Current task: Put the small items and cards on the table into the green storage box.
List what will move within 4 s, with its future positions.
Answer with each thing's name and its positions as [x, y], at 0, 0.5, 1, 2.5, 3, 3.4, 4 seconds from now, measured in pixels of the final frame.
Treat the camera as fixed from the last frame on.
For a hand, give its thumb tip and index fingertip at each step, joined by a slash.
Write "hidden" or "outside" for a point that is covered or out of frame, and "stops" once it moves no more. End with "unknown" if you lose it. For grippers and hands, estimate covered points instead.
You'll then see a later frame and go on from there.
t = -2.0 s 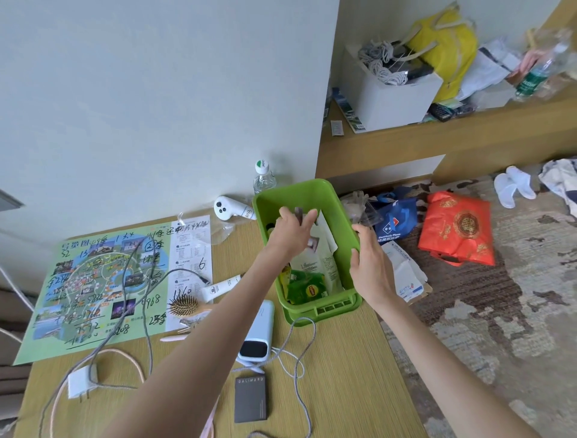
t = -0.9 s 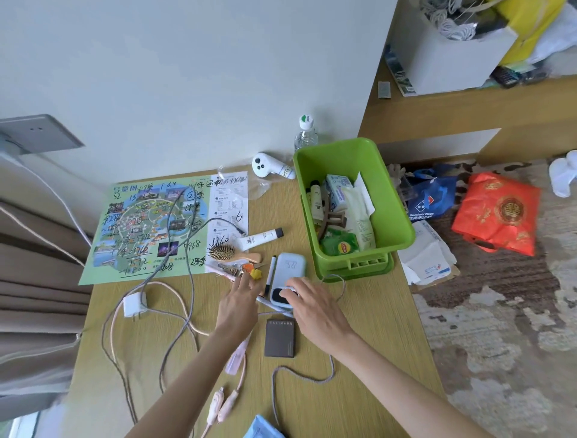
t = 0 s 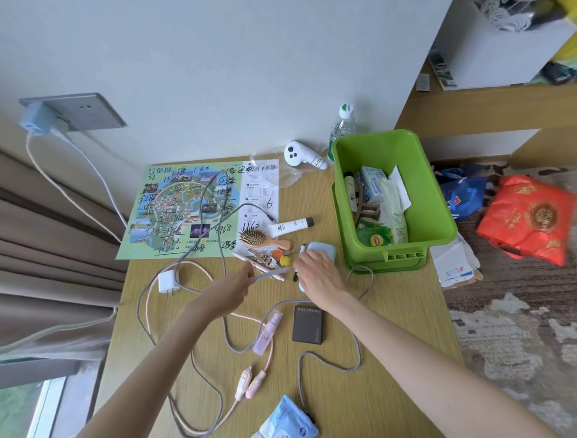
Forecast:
white tube with black cap: [290, 227] [290, 227] [290, 227] [302, 192] [373, 162] hidden hidden
wooden hairbrush: [260, 238] [260, 238] [260, 238] [270, 242] [279, 242] [308, 231] [376, 205]
light gray pen: [269, 275] [226, 248] [247, 245] [268, 222] [281, 232] [281, 208] [409, 161]
pale pink pen: [255, 265] [255, 265] [265, 269] hidden [279, 235] [280, 214] [406, 168]
pen with black cap: [298, 264] hidden hidden [300, 199] [371, 165] [361, 191] hidden
left hand: [252, 280]/[250, 282] [235, 266]/[233, 264] [259, 257]/[251, 271] [264, 249]/[256, 227] [267, 236]/[266, 232] [276, 219]/[269, 223] [406, 173]/[389, 177]
right hand: [301, 275]/[298, 268] [302, 273]/[291, 260] [304, 276]/[286, 263] [296, 199]/[307, 205] [363, 162]/[375, 172] [366, 190]/[362, 190] [452, 196]/[457, 183]

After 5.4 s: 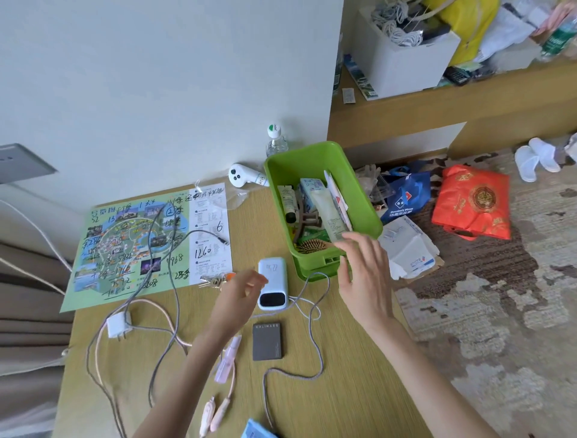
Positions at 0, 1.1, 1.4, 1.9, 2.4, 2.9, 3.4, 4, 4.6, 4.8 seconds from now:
dark gray square case: [267, 340] [276, 340] [232, 360] [179, 422] [197, 412] [228, 395] [269, 366] [282, 266] [316, 193] [306, 187]
blue and white wipes packet: [257, 431] [257, 431] [257, 431] outside [269, 363] [262, 364] [296, 339] [308, 240] [328, 184] [317, 186]
small pink spray bottle: [228, 359] [228, 359] [228, 359] [228, 359] [228, 359] [228, 359] [228, 359] [256, 350] [235, 249] [238, 221]
left hand: [259, 283]/[268, 284] [277, 358]/[265, 347] [232, 382]/[229, 364] outside/[182, 415] [195, 410]/[204, 399] [213, 400]/[216, 390] [221, 354]/[217, 354] [264, 350]/[248, 348] [240, 238]/[239, 245] [246, 211]/[242, 223]
right hand: [346, 259]/[338, 244] [302, 391]/[304, 392] [275, 424]/[275, 415] outside [240, 390]/[243, 383] [224, 385]/[227, 383] [269, 353]/[276, 345] [284, 250]/[293, 237] [314, 179]/[329, 175] [304, 174]/[320, 176]

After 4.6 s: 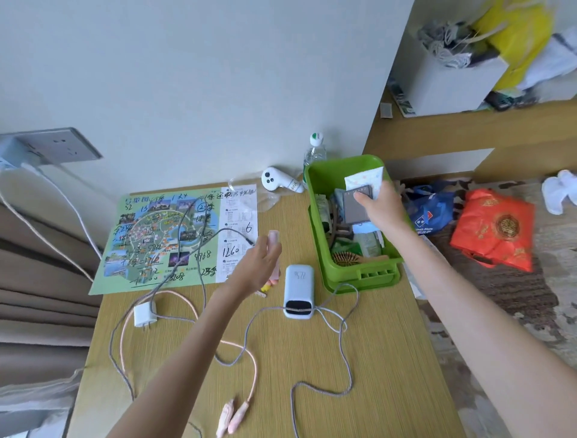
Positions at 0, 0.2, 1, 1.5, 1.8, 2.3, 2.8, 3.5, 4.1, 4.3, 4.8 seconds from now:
dark gray square case: [358, 205] [345, 199] [327, 195] stops
blue and white wipes packet: [366, 197] [353, 196] [350, 201] stops
small pink spray bottle: [273, 252] [280, 225] [325, 185] [336, 222] [342, 243] stops
light blue power bank: [298, 291] [298, 291] [298, 291] [298, 291] [298, 291] [298, 289] [289, 296] [274, 264] [371, 200] [367, 223] [373, 238]
bunch of keys with orange and yellow tags: [266, 287] [266, 287] [266, 287] [266, 287] [266, 287] [257, 284] [258, 283] [240, 250] [237, 265] [246, 265] [303, 217]
left hand: [277, 242]/[275, 248] [286, 215]/[281, 227] [328, 184]/[322, 197] [360, 227]/[360, 215] [298, 215]/[304, 212] [252, 283]/[249, 276] [252, 278]/[247, 277] [228, 238]/[242, 242] [241, 233]/[244, 240] [254, 236]/[259, 243] [313, 197]/[311, 204]
right hand: [356, 191]/[370, 188] [344, 185]/[358, 188] [361, 186]/[363, 179] [392, 217]/[388, 202] [351, 228]/[342, 218] [301, 299]/[282, 283] [308, 295]/[281, 273] [259, 270]/[283, 250] [354, 196]/[382, 191] [352, 219]/[381, 210] [372, 213]/[380, 208]

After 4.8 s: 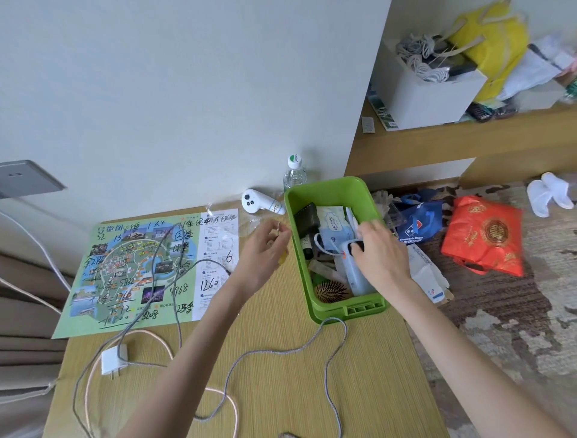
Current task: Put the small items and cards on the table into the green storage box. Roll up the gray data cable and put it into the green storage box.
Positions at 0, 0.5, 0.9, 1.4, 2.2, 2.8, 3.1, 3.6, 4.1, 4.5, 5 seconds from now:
bunch of keys with orange and yellow tags: [280, 251] [347, 203] [337, 231] stops
gray data cable: [302, 348] [302, 348] [302, 348] [302, 348] [303, 359] [297, 353] [290, 319] [227, 282] [103, 297] outside outside
left hand: [289, 231]/[288, 238] [357, 201]/[351, 192] [334, 220]/[339, 218] [257, 368]/[256, 350] [266, 376]/[268, 371] [296, 386]/[291, 361] [269, 340]/[274, 354] [135, 271]/[156, 314] outside unknown
right hand: [355, 242]/[363, 235] [391, 264]/[393, 231] [392, 262]/[393, 230] [339, 366]/[325, 362] [330, 416]/[331, 414] [326, 373]/[317, 373] [317, 335]/[315, 340] [253, 339]/[265, 360] [207, 305]/[192, 329] unknown

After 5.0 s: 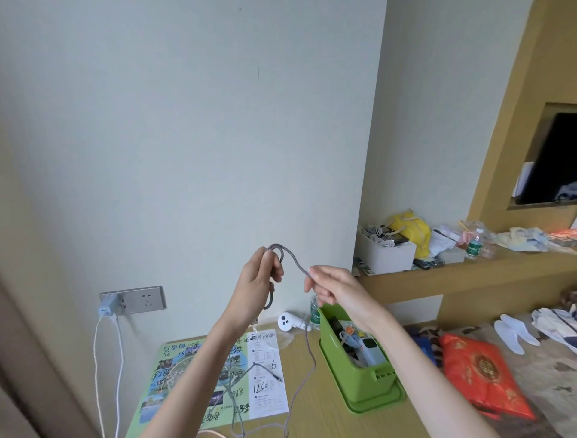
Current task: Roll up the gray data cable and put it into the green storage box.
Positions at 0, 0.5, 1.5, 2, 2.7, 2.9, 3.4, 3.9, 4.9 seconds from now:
gray data cable: [277, 262] [276, 268] [280, 298] [263, 280] [211, 274] [197, 283] [210, 314] [204, 293] [200, 292]
left hand: [270, 253]/[278, 271] [268, 239]/[281, 245] [299, 285]/[298, 296] [266, 269]/[274, 270] [215, 256]/[223, 253] [199, 266]/[210, 269] [217, 286]/[231, 299] [209, 286]/[217, 283] [206, 276]/[218, 274]
right hand: [309, 269]/[305, 291] [300, 290]/[306, 312] [290, 277]/[292, 277] [297, 279]/[293, 293] [262, 312]/[271, 321] [257, 300]/[253, 308] [224, 282]/[223, 293] [245, 287]/[246, 307] [259, 290]/[256, 300]

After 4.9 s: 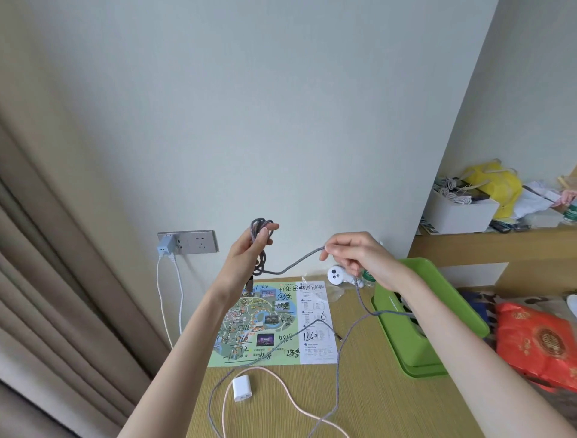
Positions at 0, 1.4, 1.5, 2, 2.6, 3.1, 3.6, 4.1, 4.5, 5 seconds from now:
gray data cable: [261, 246] [284, 228] [277, 224] [279, 238] [322, 268] [327, 278] [296, 231] [288, 207] [257, 194] [246, 258]
left hand: [266, 229]/[279, 227] [283, 212]/[294, 201] [273, 205]/[281, 193] [284, 221]/[297, 218] [339, 257]/[340, 265] [340, 273]/[337, 280] [301, 221]/[316, 224] [291, 194]/[309, 198] [258, 177]/[268, 180] [260, 236]/[262, 254]
right hand: [327, 249]/[322, 260] [321, 253]/[319, 274] [324, 261]/[326, 284] [349, 250]/[347, 265] [328, 237]/[329, 239] [326, 256]/[333, 256] [346, 237]/[338, 245] [333, 212]/[323, 233] [302, 240]/[312, 269] [279, 246]/[271, 258]

